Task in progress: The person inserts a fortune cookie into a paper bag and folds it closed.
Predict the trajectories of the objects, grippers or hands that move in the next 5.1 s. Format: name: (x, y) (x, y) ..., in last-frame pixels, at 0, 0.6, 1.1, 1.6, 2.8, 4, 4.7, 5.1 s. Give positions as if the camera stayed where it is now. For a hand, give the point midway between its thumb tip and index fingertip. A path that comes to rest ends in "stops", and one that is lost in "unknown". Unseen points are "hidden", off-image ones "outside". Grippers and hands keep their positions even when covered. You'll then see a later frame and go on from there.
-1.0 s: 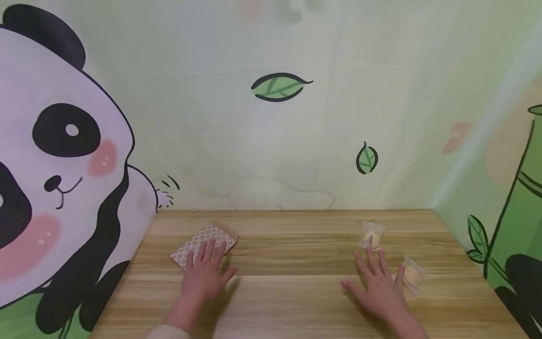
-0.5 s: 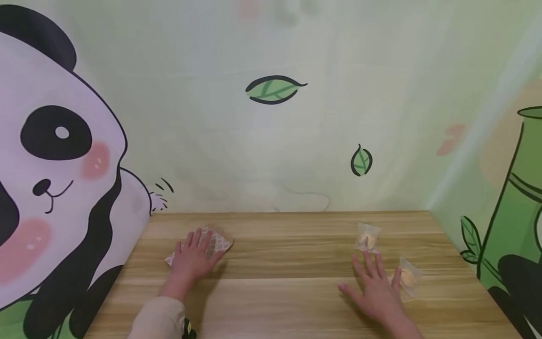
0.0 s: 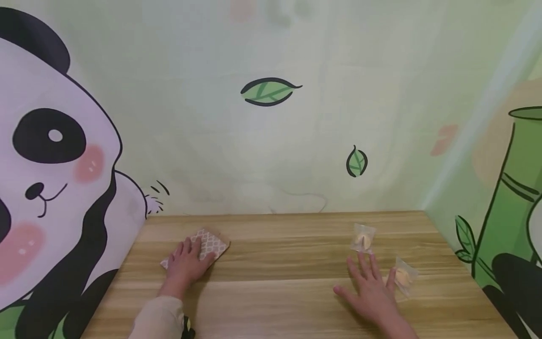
patterned brown paper bag: (197, 252) (206, 258) (233, 273) (264, 292) (271, 298) (272, 298) stops
left hand: (209, 240) (217, 248) (241, 265) (269, 283) (277, 288) (282, 289) (280, 284) (279, 284)
right hand: (333, 264) (328, 265) (323, 266) (319, 266) (293, 279) stops

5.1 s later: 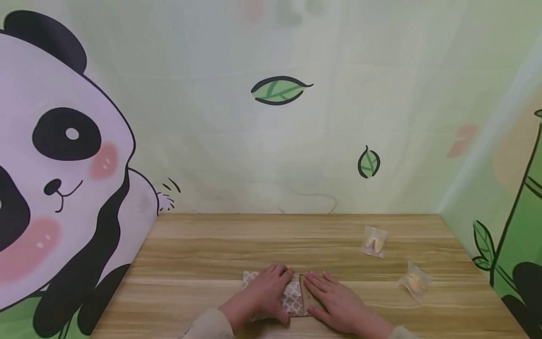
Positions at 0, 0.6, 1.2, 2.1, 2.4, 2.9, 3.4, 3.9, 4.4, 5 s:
right hand: (299, 283) (298, 284) (297, 286) (302, 282) (311, 277) (342, 250) (364, 236) (369, 232) (366, 231) (359, 235)

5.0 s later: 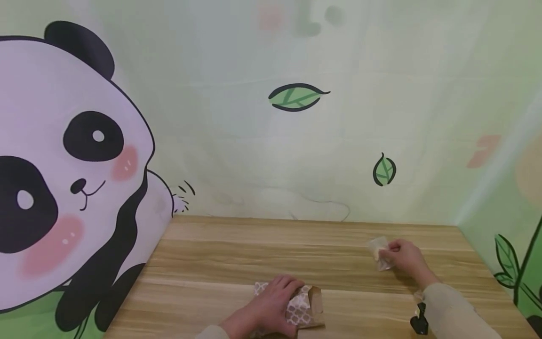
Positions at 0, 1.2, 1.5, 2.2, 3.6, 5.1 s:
fortune cookie in clear wrapper: (381, 253) (322, 287) (321, 291) (324, 304) (314, 303) hidden
right hand: (373, 244) (320, 276) (319, 283) (324, 294) (312, 292) (318, 284)

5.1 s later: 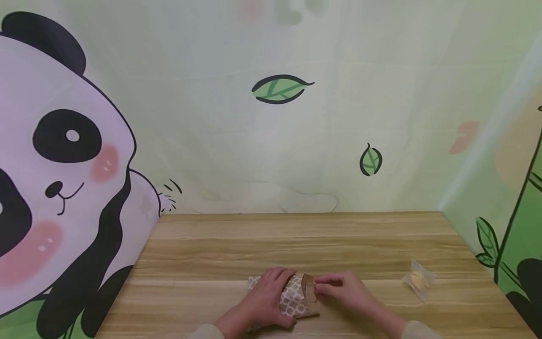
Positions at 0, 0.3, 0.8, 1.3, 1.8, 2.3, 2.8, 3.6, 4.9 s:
fortune cookie in clear wrapper: (418, 281) (418, 281) (418, 281) (418, 281) (418, 280) (413, 279) (411, 278) (406, 279) (372, 280)
right hand: (309, 276) (336, 264) (394, 254) (421, 261) (417, 265) (404, 259) (392, 257) (398, 260) (367, 266)

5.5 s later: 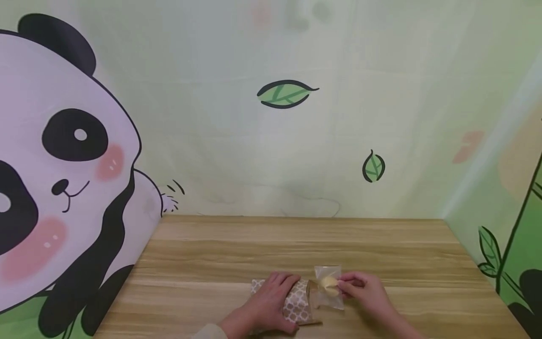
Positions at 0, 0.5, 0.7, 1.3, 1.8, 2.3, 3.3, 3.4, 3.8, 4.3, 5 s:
fortune cookie in clear wrapper: (329, 286) (324, 302) (324, 302) (320, 298) (320, 296) (314, 300) (309, 297) (309, 297) (309, 298) hidden hidden
right hand: (330, 274) (323, 288) (324, 288) (321, 283) (320, 281) (314, 284) (307, 287) (309, 286) (311, 282) (306, 283) (314, 290)

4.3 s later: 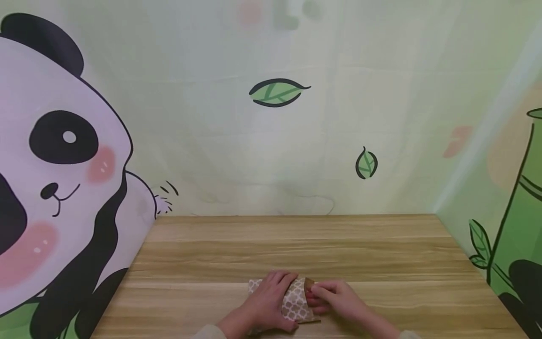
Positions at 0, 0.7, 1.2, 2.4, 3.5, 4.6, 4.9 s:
patterned brown paper bag: (286, 301) (286, 301) (285, 296) (284, 287) (300, 288) (305, 286) (305, 284)
left hand: (293, 288) (293, 289) (292, 283) (293, 275) (284, 253) stops
right hand: (302, 281) (310, 287) (312, 283) (312, 279) (313, 252) (319, 244) (320, 259)

